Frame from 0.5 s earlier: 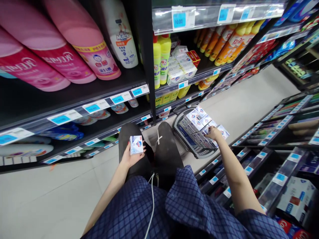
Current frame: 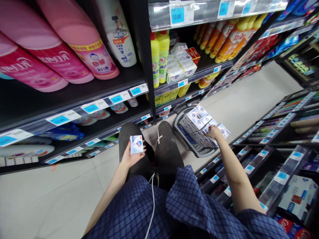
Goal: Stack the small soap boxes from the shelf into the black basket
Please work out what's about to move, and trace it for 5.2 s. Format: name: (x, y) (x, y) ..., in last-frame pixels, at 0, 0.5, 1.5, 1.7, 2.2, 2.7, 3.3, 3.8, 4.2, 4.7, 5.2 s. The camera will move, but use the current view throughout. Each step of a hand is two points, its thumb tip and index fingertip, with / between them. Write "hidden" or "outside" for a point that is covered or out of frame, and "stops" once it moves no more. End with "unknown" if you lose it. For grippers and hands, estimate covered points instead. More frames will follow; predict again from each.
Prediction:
white and blue soap box: (210, 130) (211, 131) (218, 138) (218, 138) (217, 138) (218, 138) (217, 139) (217, 140) (216, 136) (216, 138) (216, 139)
right hand: (204, 135)/(210, 128) (204, 134)/(210, 129) (221, 141)/(221, 142) (219, 141)/(220, 142) (216, 140)/(218, 144) (216, 139)/(218, 145) (228, 136)/(230, 134) (223, 132)/(228, 129) (206, 135)/(210, 129) unknown

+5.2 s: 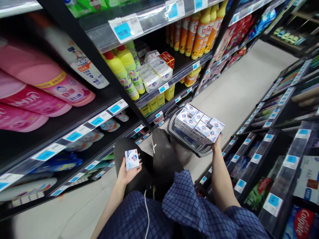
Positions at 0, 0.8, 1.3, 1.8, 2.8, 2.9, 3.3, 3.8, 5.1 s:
white and blue soap box: (132, 159) (132, 159) (132, 159) (132, 159) (132, 159) (132, 159) (132, 159) (132, 159) (159, 140)
left hand: (126, 157)/(139, 154) (125, 157)/(138, 154) (125, 157)/(139, 154) (126, 157)/(139, 154) (127, 157)/(139, 154) (126, 157)/(139, 154) (126, 157)/(139, 154) (126, 157)/(138, 154) (161, 150)/(154, 136)

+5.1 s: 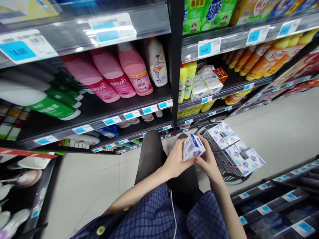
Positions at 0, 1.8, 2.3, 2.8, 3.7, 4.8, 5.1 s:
white and blue soap box: (193, 147) (255, 156) (253, 158) (253, 158) (250, 160) stops
left hand: (196, 158)/(190, 142) (157, 155)/(152, 146) (176, 146)/(177, 142) (240, 143)/(241, 138) (240, 146)/(241, 141) stops
right hand: (193, 157)/(196, 135) (238, 140)/(244, 142) (273, 151)/(271, 156) (264, 163)/(260, 160) (261, 165)/(259, 162) (258, 168)/(256, 163) (256, 168)/(255, 165)

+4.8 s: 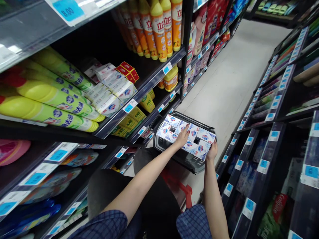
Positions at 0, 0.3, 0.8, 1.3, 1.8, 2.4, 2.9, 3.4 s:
left hand: (189, 132)/(190, 124) (189, 132)/(189, 124) (189, 132)/(189, 124) (188, 131)/(188, 125) (184, 129)/(187, 124) (187, 131)/(188, 125) (187, 131)/(188, 125) (152, 161)/(157, 154)
right hand: (213, 142)/(212, 136) (212, 142)/(212, 137) (212, 142)/(212, 137) (212, 142)/(212, 137) (213, 143)/(206, 139) (212, 143)/(206, 140) (214, 144)/(207, 141) (214, 149)/(205, 144)

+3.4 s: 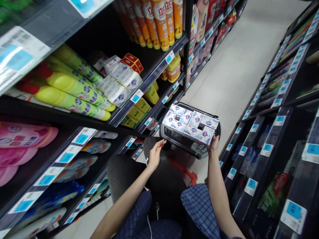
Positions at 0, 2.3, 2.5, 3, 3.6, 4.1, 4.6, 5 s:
white and green soap box: hidden (123, 75) (117, 82) (147, 170) (142, 189) (144, 177) (167, 119) (168, 119)
white and green soap box: hidden (131, 79) (128, 84) (144, 168) (137, 167) stops
left hand: (160, 144)/(164, 140) (131, 174)/(130, 166) (130, 174)/(129, 167) (144, 170)/(152, 158) (136, 172)/(142, 161) (137, 170)/(145, 163) stops
right hand: (218, 135)/(210, 132) (129, 56)/(123, 62) (129, 72)/(124, 68) (144, 170)/(152, 166) (148, 179)/(145, 178) (155, 170)/(152, 162) (173, 122)/(178, 111) (173, 123)/(177, 115)

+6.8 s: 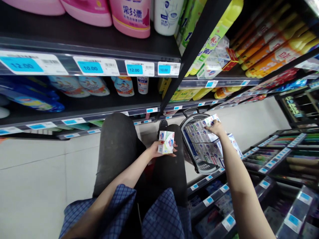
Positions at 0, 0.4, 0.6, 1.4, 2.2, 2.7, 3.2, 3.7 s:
white and green soap box: (166, 142) (167, 142) (167, 143) (217, 173) (234, 137) (220, 133) stops
left hand: (163, 143)/(174, 142) (164, 144)/(174, 142) (165, 144)/(176, 143) (169, 138)/(179, 149) (169, 139)/(179, 148) (168, 139)/(178, 147) stops
right hand: (205, 127)/(212, 122) (219, 119)/(219, 119) (205, 131)/(206, 128) (195, 162)/(196, 142) (224, 139)/(241, 131) (214, 138)/(226, 131) (211, 138)/(223, 131) (210, 137)/(222, 131)

